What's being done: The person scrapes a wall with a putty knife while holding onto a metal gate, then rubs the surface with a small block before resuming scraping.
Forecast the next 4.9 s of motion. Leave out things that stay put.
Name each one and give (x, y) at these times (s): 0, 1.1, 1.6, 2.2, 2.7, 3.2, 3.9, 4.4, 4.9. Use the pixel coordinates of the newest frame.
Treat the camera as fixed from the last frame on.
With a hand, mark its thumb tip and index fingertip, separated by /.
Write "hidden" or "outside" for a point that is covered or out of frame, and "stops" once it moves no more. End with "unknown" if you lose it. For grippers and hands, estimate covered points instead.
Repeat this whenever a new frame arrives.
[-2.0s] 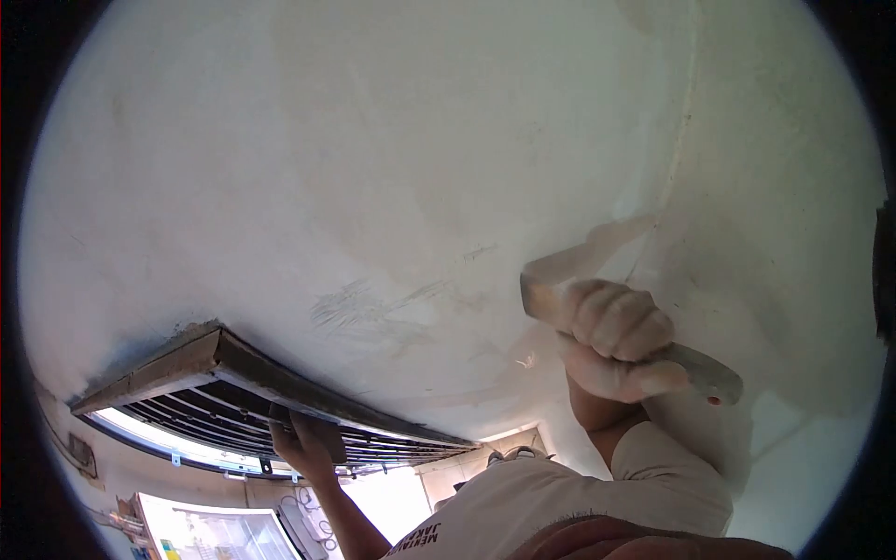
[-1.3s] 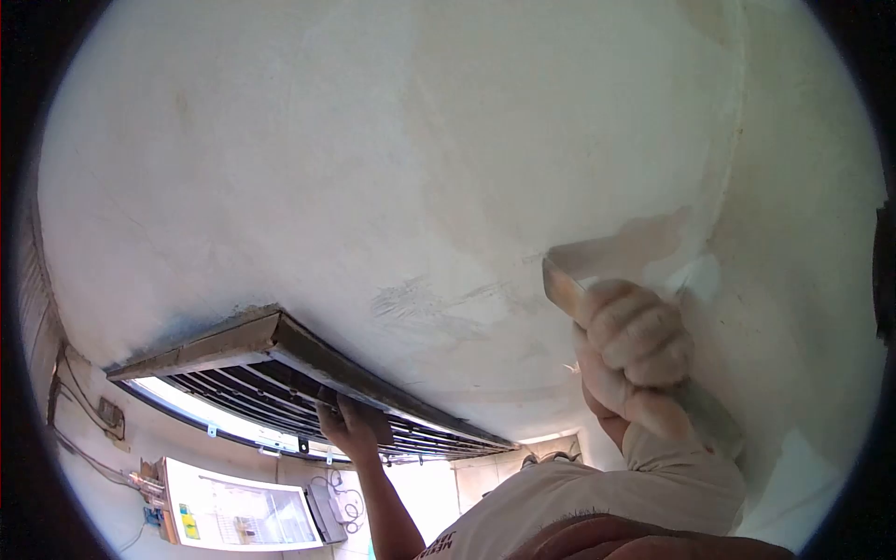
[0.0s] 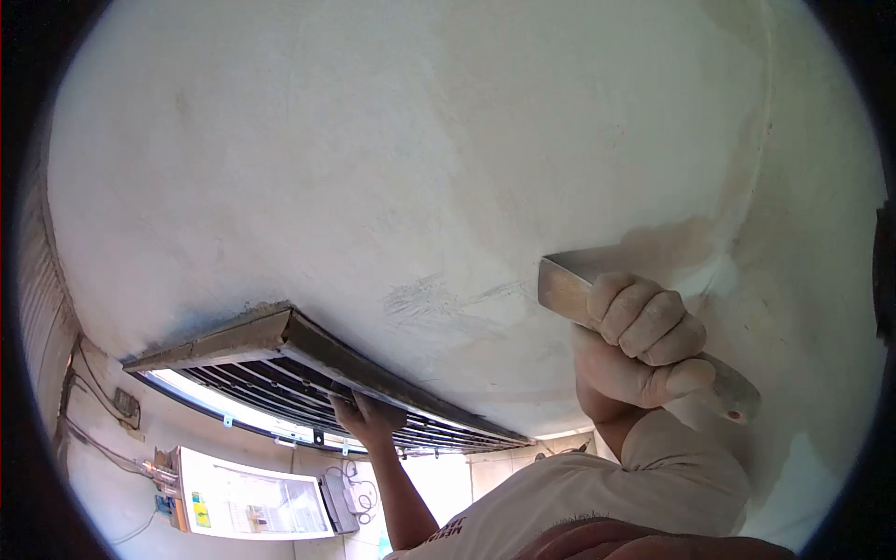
putty knife with green handle: (655, 339) (670, 378) (727, 428) (679, 337) (643, 346) (609, 367) (657, 392) (678, 398) (701, 414)
right hand: (719, 434)/(665, 396) (673, 387)/(659, 367) (749, 458)/(722, 438) (703, 372)/(678, 351) (676, 415)/(646, 372) (648, 430)/(617, 394) (700, 479)/(671, 427) (704, 444)/(672, 411) (747, 467)/(699, 429)

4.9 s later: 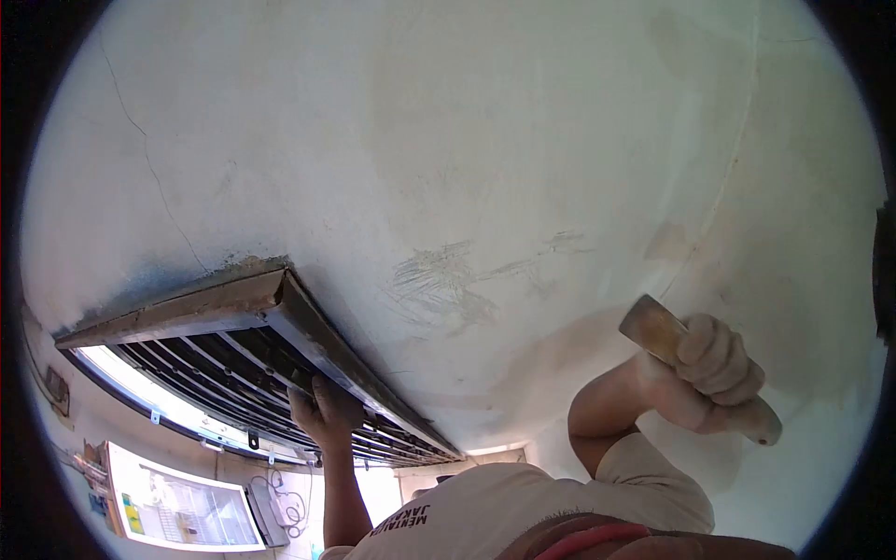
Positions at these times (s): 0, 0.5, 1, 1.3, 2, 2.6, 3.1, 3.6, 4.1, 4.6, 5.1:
putty knife with green handle: (703, 368) (625, 314) (617, 355) (629, 349) (672, 359) (675, 346) (670, 336) (692, 343) (670, 327) (694, 358) (662, 360)
sandpaper pad: (344, 407) (344, 409) (343, 410) (347, 415) (361, 425) stops
left hand: (314, 383)/(307, 375) (314, 383)/(311, 383) (314, 384)/(311, 384) (321, 387)/(301, 378) (333, 398)/(310, 391) (334, 399)/(313, 393) (332, 404)/(309, 400) (333, 400)/(310, 396) (334, 400)/(309, 394) (335, 400)/(310, 392) (337, 402)/(312, 385)
right hand: (751, 399)/(700, 384) (676, 329)/(619, 328) (677, 370)/(596, 344) (615, 372)/(607, 324) (690, 437)/(680, 367) (697, 394)/(665, 352) (717, 381)/(669, 349) (744, 383)/(699, 357) (725, 356)/(669, 345) (743, 397)/(692, 373) (685, 418)/(651, 355)

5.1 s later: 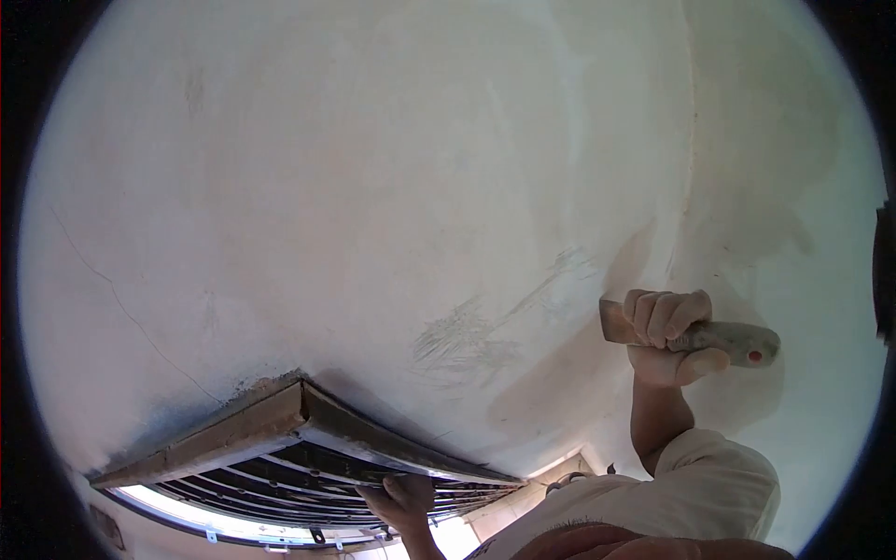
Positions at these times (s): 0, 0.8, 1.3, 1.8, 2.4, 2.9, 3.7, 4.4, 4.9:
putty knife with green handle: (686, 333) (700, 340) (710, 293) (700, 297) (669, 283) (669, 308) (663, 360) (503, 435) (479, 441)
right hand: (726, 377)/(674, 332) (714, 400)/(681, 344) (759, 331)/(697, 306) (740, 339)/(688, 315) (703, 328)/(655, 312) (689, 329)/(649, 319) (682, 394)/(621, 368) (493, 457)/(480, 439) (476, 463)/(447, 436)

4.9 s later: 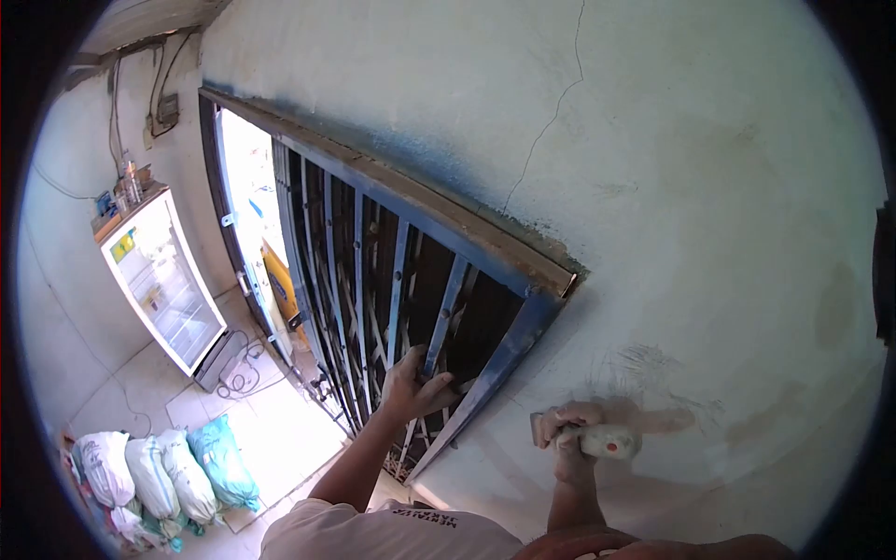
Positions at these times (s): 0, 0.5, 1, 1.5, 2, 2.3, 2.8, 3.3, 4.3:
putty knife with green handle: (581, 437) (497, 423) (461, 370) (457, 361) (455, 362) (453, 367) (452, 371) (450, 372) hidden
sandpaper pad: (438, 396) (434, 405) (357, 444) (270, 320) outside (746, 39) outside (319, 18) (697, 197)
left hand: (451, 378)/(433, 353) (446, 387)/(424, 349) (341, 417)/(353, 425) (242, 292)/(245, 288) outside (794, 199)/(809, 99) unknown
right hand: (566, 445)/(564, 411) (463, 422)/(483, 346) (429, 361)/(466, 322) (425, 360)/(445, 327) (423, 362)/(447, 329) (422, 364)/(447, 330) (420, 362)/(449, 326) (423, 364)/(449, 327) (425, 368)/(441, 340)

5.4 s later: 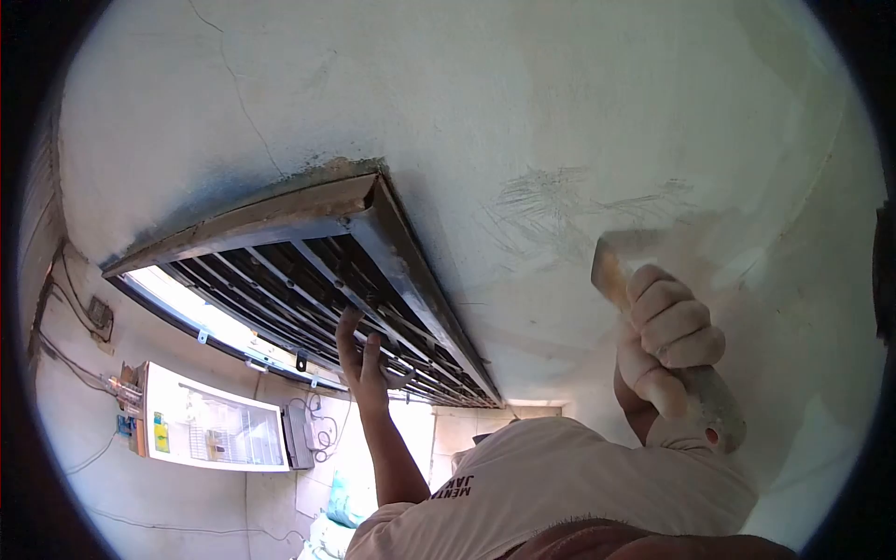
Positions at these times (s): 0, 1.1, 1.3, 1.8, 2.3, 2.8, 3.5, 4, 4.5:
putty knife with green handle: (668, 344) (660, 310) (670, 308) (667, 314) (650, 334) (709, 343) (670, 369) (627, 357) (591, 326)
sandpaper pad: (393, 371) (411, 349) (412, 351) (410, 348) (411, 347) (417, 348) (408, 353) (407, 347) (409, 341)
left hand: (370, 337)/(352, 312) (397, 319)/(383, 303) (397, 317)/(381, 301) (403, 318)/(379, 304) (397, 319)/(379, 302) (395, 317)/(381, 304) (395, 320)/(385, 318) stops
right hand: (661, 414)/(661, 355) (692, 376)/(668, 307) (705, 368)/(677, 308) (697, 377)/(671, 316) (653, 411)/(655, 327) (742, 390)/(704, 340) (691, 409)/(663, 350) (662, 401)/(622, 336) (598, 349)/(574, 298)

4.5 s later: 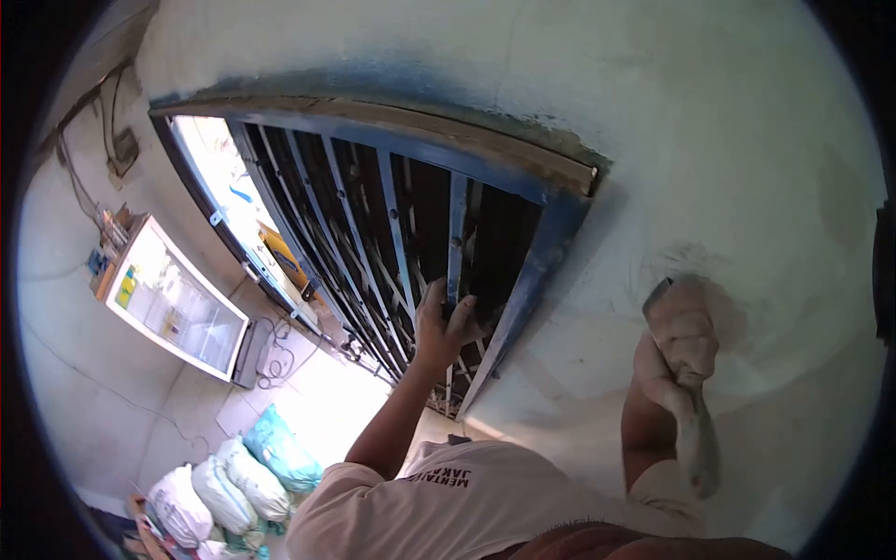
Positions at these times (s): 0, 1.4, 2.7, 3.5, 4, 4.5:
putty knife with green handle: (685, 385) (693, 469) (700, 443) (710, 459) (693, 462) (688, 437)
right hand: (689, 405)/(674, 358) (677, 484)/(680, 431) (694, 442)/(680, 402) (686, 415)/(682, 408) (653, 405)/(654, 409) (658, 434)/(672, 411)

